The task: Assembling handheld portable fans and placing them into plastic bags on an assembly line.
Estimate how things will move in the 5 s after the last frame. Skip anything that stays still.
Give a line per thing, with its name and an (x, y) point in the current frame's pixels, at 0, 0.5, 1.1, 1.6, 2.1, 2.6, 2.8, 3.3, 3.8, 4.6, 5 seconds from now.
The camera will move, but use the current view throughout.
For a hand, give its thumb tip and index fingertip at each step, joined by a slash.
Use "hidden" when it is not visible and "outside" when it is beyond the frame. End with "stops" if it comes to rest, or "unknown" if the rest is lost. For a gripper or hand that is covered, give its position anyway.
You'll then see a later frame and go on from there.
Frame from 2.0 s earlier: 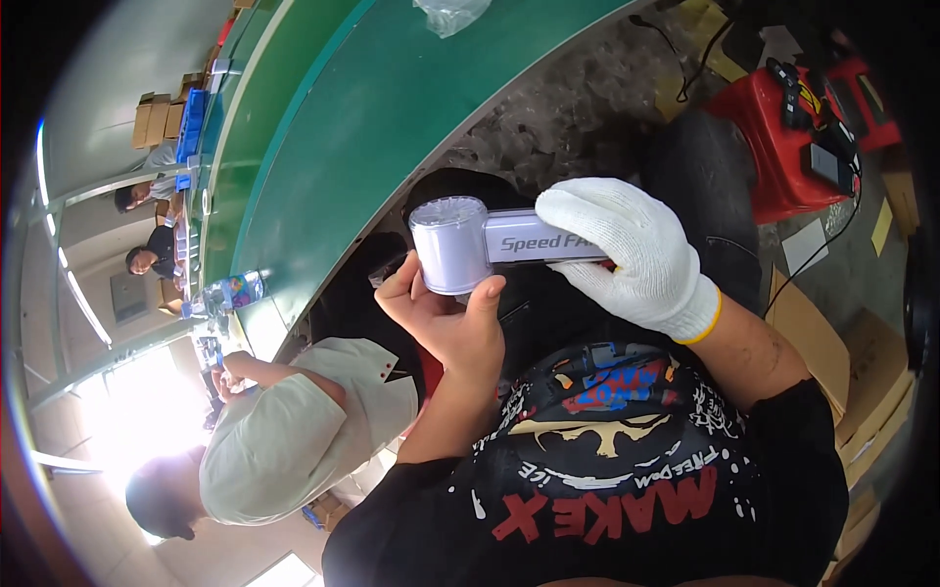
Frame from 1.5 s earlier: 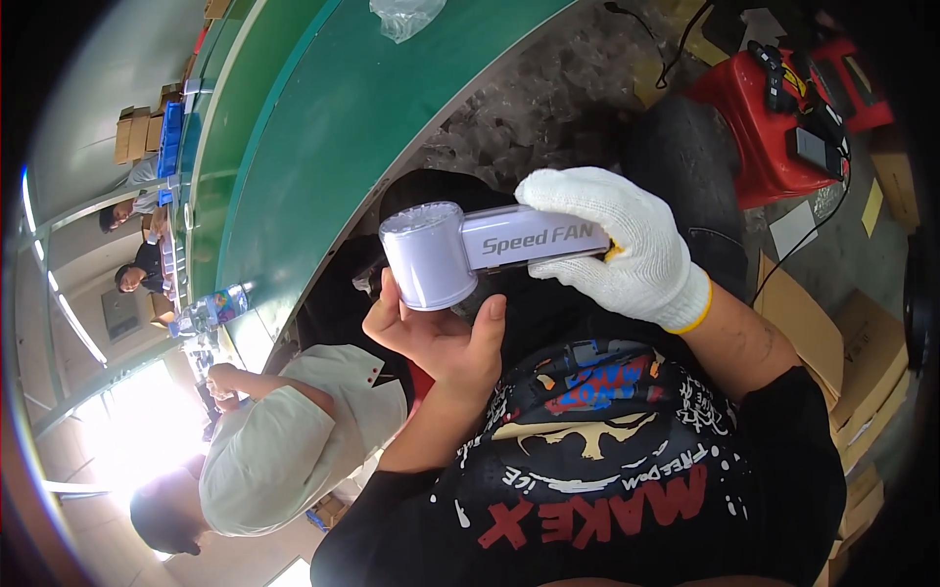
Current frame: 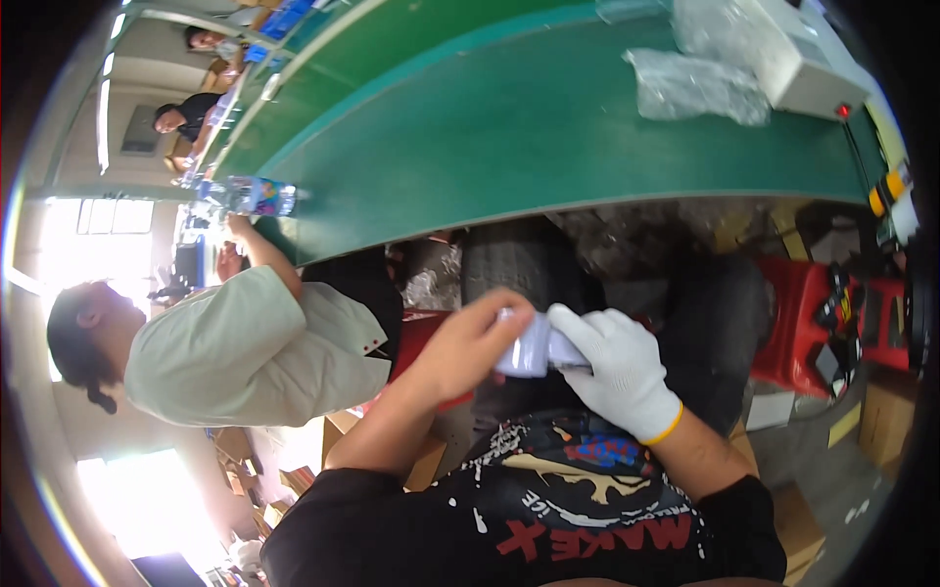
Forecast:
lavender handheld fan: (538, 346) (547, 343) outside outside stops
small clear plastic bag: (696, 88) (696, 88) (696, 88) (696, 88) (642, 16) outside outside outside outside outside outside
left hand: (515, 305)/(523, 304) (523, 318)/(528, 316) outside (622, 52)/(622, 24) (600, 29)/(588, 9) outside/(436, 2) outside/(419, 9) (401, 1)/(425, 5) outside outside outside
right hand: (571, 362)/(563, 322) (544, 366)/(548, 328) (562, 319)/(570, 303) (574, 312)/(582, 301) (623, 259)/(631, 243) (469, 4)/outside (456, 29)/(461, 7) (477, 39)/(485, 22) outside (484, 10)/outside (490, 13)/outside

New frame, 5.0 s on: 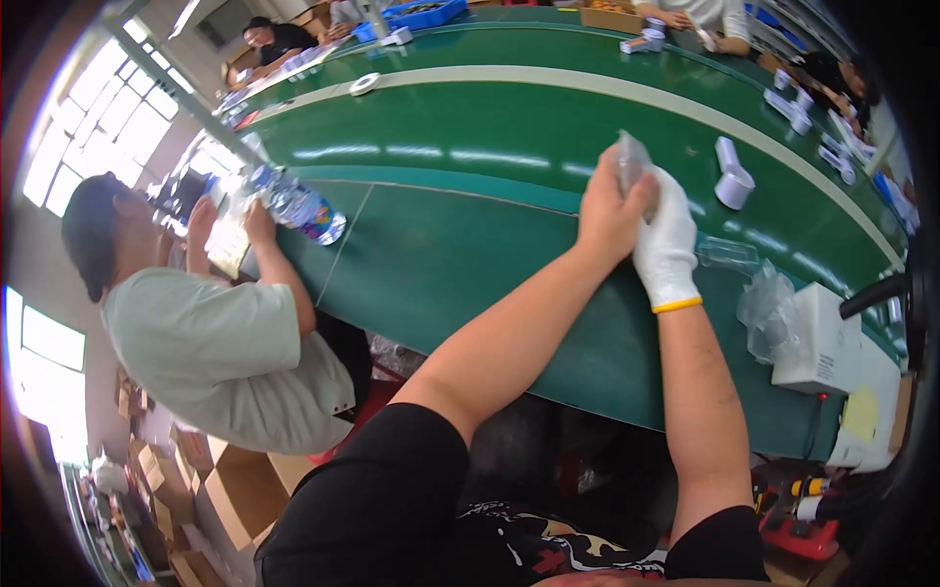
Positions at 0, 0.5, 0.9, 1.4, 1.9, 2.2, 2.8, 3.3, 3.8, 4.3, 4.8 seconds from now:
small clear plastic bag: (633, 166) (622, 177) (612, 180) (635, 173) (517, 151) (621, 447) hidden hidden hidden hidden hidden
clear plastic handle cover: (634, 172) (633, 185) (620, 187) (604, 175) (584, 187) (596, 177) (618, 233) (731, 474) (755, 487) (711, 485) (637, 439)
left hand: (648, 177)/(630, 152) (601, 144)/(605, 144) (570, 138)/(587, 153) (563, 132)/(581, 127) (484, 116)/(506, 121) (589, 404)/(580, 386) (603, 414)/(608, 393) (588, 426)/(594, 410) (583, 431)/(588, 414) (585, 437)/(590, 421) (598, 449)/(603, 432)
right hand: (633, 195)/(648, 171) (625, 208)/(648, 174) (621, 212)/(643, 178) (601, 204)/(616, 187) (577, 219)/(600, 186) (584, 211)/(609, 178) (595, 265)/(631, 228) (707, 473)/(721, 461) (760, 492)/(762, 466) (720, 487)/(714, 459) (643, 440)/(630, 436)

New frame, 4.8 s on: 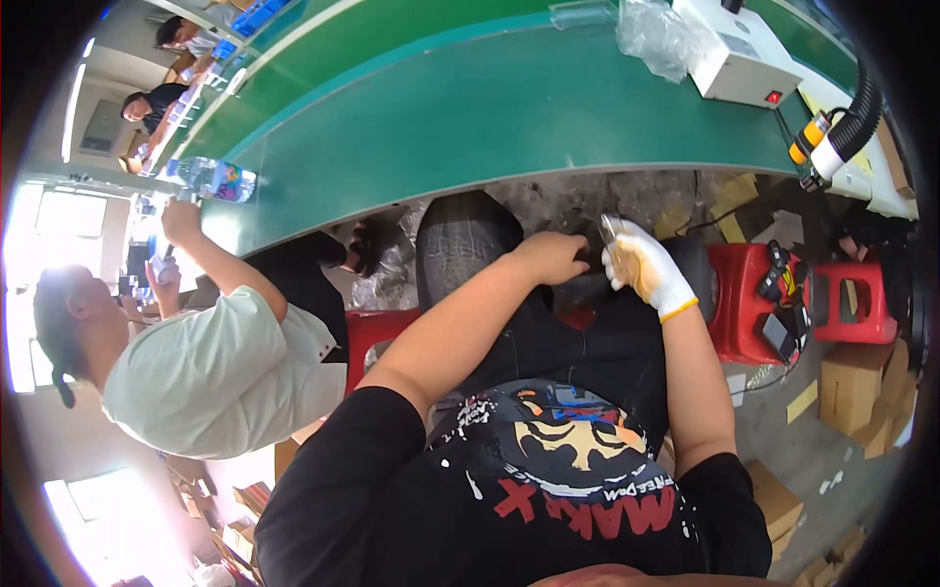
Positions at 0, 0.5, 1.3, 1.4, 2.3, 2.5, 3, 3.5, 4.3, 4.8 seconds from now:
lavender handheld fan: hidden hidden hidden hidden hidden (326, 151) (326, 151) (347, 154) (501, 254) (555, 289)
clear plastic handle cover: (611, 232) (596, 233) (600, 250) (603, 243) (600, 254) (601, 252) (582, 249) (584, 244) (567, 287) (566, 289)
left hand: (583, 270)/(581, 253) (578, 271)/(575, 254) (572, 251)/(567, 240) (564, 234)/(557, 223) (557, 198)/(539, 178) (536, 189)/(519, 173) (449, 218)/(444, 224) (338, 126)/(307, 123) (456, 232)/(407, 209) (500, 314)/(444, 247)
right hand: (617, 229)/(604, 234) (605, 231)/(591, 255) (603, 220)/(597, 228) (604, 221)/(598, 226) (619, 229)/(619, 241) (620, 227)/(620, 239) (597, 231)/(603, 227) (599, 251)/(599, 232) (555, 311)/(564, 262) (563, 301)/(581, 262)

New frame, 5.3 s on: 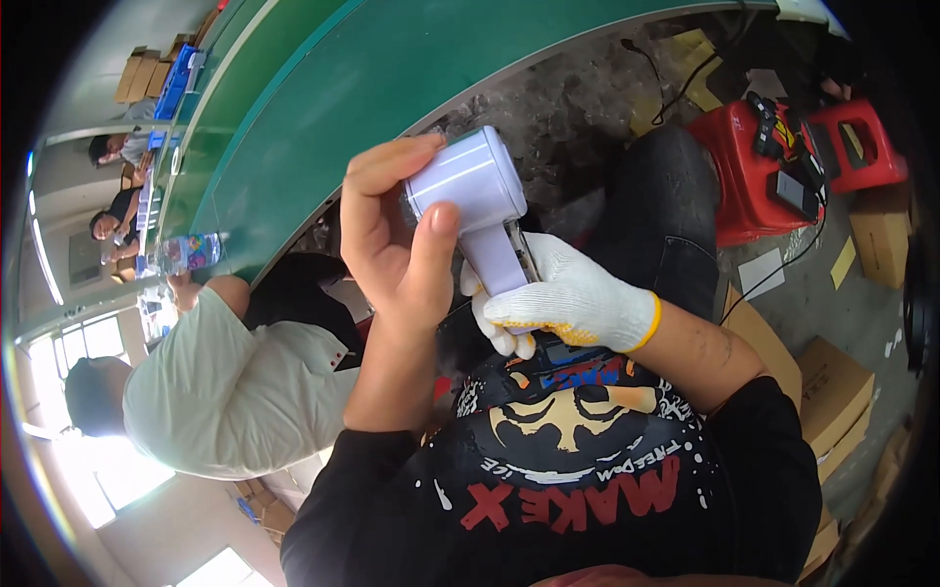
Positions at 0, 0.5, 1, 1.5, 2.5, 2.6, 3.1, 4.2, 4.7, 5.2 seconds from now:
lavender handheld fan: (485, 223) (480, 238) (447, 247) (291, 13) outside stops
clear plastic bag with cover inside: hidden hidden hidden outside outside outside (421, 55) (404, 50) outside outside
left hand: (436, 215)/(400, 152) (405, 213)/(408, 195) (426, 236)/(432, 217) (264, 27)/(275, 39) outside outside (425, 65)/(393, 49) (394, 48)/(373, 47) outside outside
right hand: (487, 311)/(474, 294) (505, 271)/(500, 245) (498, 270)/(485, 237) (492, 219)/(489, 201) (512, 213)/(522, 203) (517, 211)/(527, 202) (504, 216)/(513, 203) (531, 216)/(532, 203) (512, 224)/(524, 212) (514, 216)/(526, 206)

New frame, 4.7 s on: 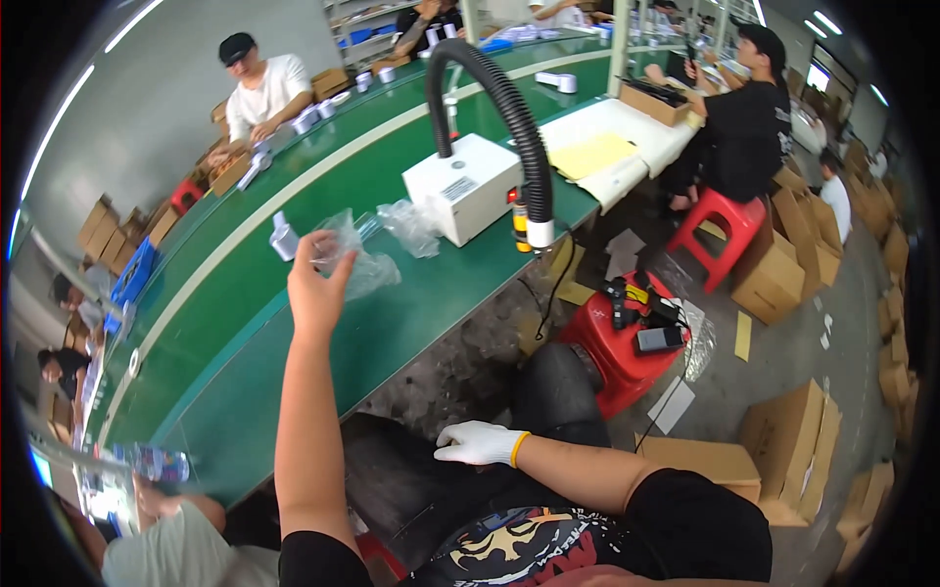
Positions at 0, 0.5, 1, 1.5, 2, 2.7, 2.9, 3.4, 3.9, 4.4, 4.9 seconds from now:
clear plastic bag with cover inside: (352, 257) (359, 247) (369, 249) (379, 235) (363, 239) (385, 259) stops
clear plastic handle cover: (367, 226) hidden hidden hidden hidden (351, 235) (353, 236) (353, 237) (339, 244) (325, 249) (328, 247)
left hand: (351, 256)/(331, 243) (361, 250)/(343, 232) (363, 267)/(355, 241) (382, 263)/(362, 242) (368, 256)/(345, 235) (348, 262)/(331, 236) (354, 261)/(334, 238) (347, 260)/(339, 253) (327, 251)/(322, 249) (313, 245)/(307, 246) (310, 240)/(308, 232)

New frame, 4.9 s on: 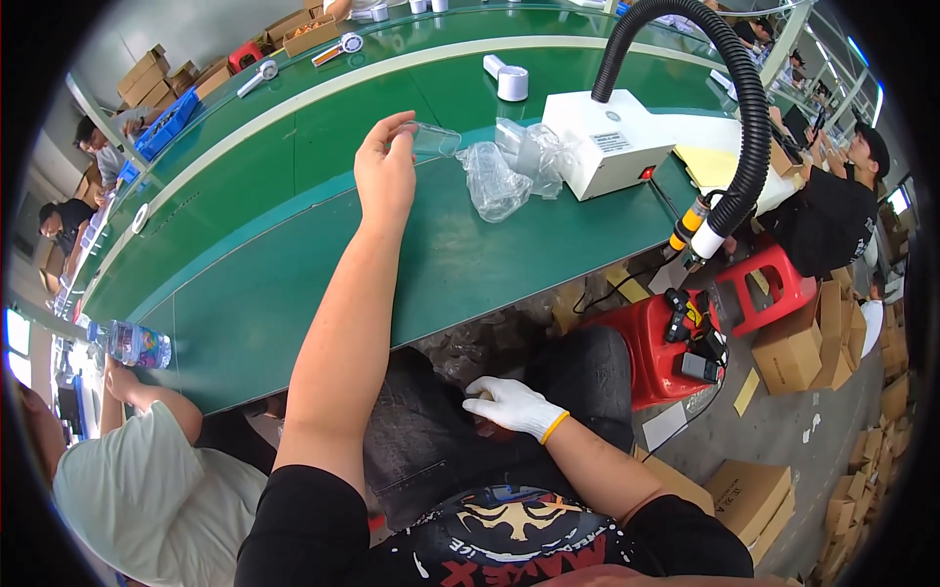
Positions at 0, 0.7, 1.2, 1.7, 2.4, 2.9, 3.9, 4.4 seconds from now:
clear plastic handle cover: (432, 141) (450, 150) (446, 148) (435, 151) (437, 153) (434, 154) (436, 149) (462, 137)
left hand: (414, 125)/(411, 116) (432, 149)/(428, 135) (449, 172)/(422, 154) (432, 126)/(423, 139) (448, 145)/(434, 130) (434, 142)/(422, 118) (446, 176)/(431, 141) (452, 180)/(435, 132)

